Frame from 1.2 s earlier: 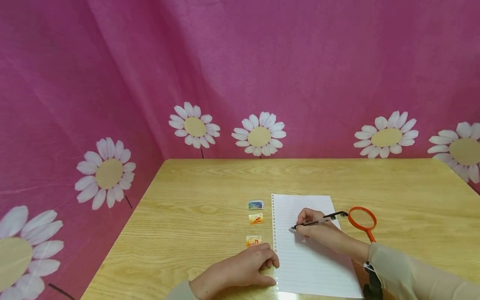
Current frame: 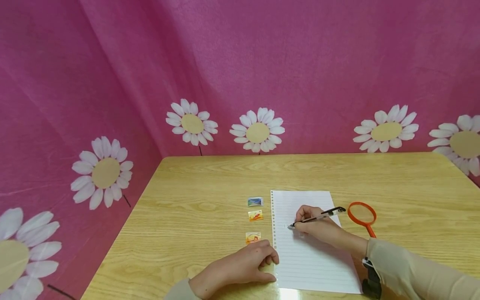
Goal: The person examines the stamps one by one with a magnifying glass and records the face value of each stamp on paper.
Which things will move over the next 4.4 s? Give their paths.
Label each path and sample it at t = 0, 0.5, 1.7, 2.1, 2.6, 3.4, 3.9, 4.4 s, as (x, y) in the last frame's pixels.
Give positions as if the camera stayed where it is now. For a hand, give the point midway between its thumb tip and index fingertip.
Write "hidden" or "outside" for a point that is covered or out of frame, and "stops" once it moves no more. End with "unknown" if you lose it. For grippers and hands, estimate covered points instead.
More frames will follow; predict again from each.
black pen: (317, 217) (320, 215) (320, 218) (322, 216) (323, 216) (330, 218) (340, 218) (356, 218)
right hand: (296, 222) (299, 221) (299, 221) (299, 220) (300, 220) (306, 219) (313, 217) (326, 214)

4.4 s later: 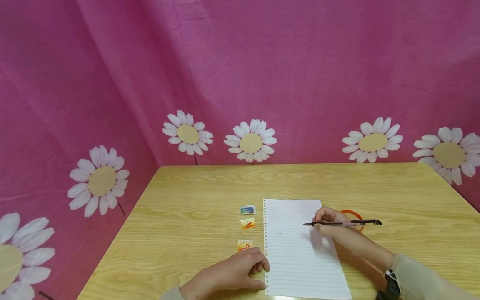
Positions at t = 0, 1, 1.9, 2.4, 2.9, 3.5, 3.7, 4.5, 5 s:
black pen: (343, 223) (382, 214) (410, 216) (417, 218) (421, 217) (412, 220) (404, 224) (394, 237) (384, 241)
right hand: (315, 220) (344, 212) (370, 209) (378, 210) (381, 206) (380, 208) (382, 207) (375, 210) (370, 209)

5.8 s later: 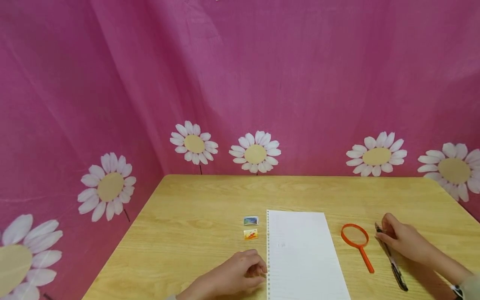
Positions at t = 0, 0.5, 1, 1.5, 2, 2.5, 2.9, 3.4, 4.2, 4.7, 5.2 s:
orange magnifying glass: (359, 245) (359, 245) (359, 245) (359, 245) (359, 245) (359, 243) (360, 239) (356, 237) (345, 236) (330, 234) (320, 234)
left hand: (267, 270) (247, 232) (247, 229) (250, 231) stops
right hand: (375, 227) (377, 232) (367, 247) (363, 255) (364, 256) (368, 254) (370, 251) (369, 248) (358, 244) (342, 241) (333, 239)

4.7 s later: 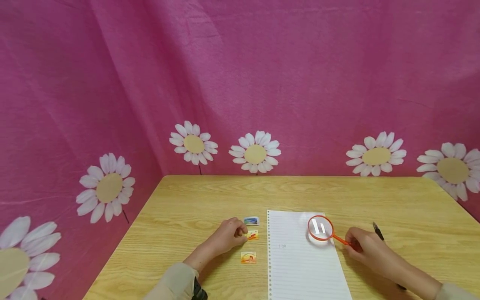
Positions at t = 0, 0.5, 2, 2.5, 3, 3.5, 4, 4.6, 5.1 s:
orange magnifying glass: (331, 234) (320, 234) (286, 231) (275, 231) (271, 230) (269, 232) stops
right hand: (343, 241) (334, 239) (301, 232) (291, 231) (286, 231) (284, 232) stops

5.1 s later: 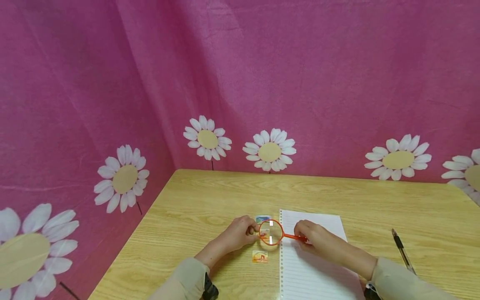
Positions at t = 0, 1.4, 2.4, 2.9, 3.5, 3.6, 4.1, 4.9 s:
orange magnifying glass: (281, 235) (297, 236) (323, 239) (337, 242) (355, 243) (358, 243) (372, 246) (380, 243)
right hand: (297, 236) (313, 238) (339, 242) (349, 243) (372, 247) (375, 248) (385, 252) (393, 252)

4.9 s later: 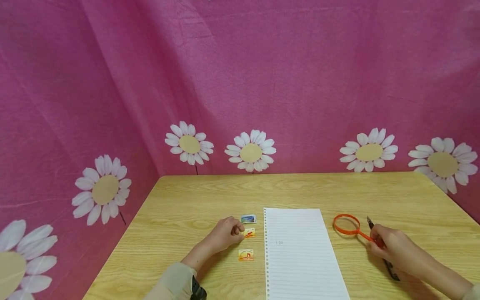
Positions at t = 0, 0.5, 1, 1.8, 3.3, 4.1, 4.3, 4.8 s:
black pen: (383, 250) (383, 250) (383, 250) (383, 250) (383, 250) (394, 249) (395, 250) (401, 253)
orange magnifying glass: (356, 231) (356, 232) (352, 236) stops
left hand: (246, 231) (246, 231) (246, 231) (246, 230) (269, 263) (274, 284) stops
right hand: (367, 238) (367, 240) (358, 248) (354, 253) (367, 223) stops

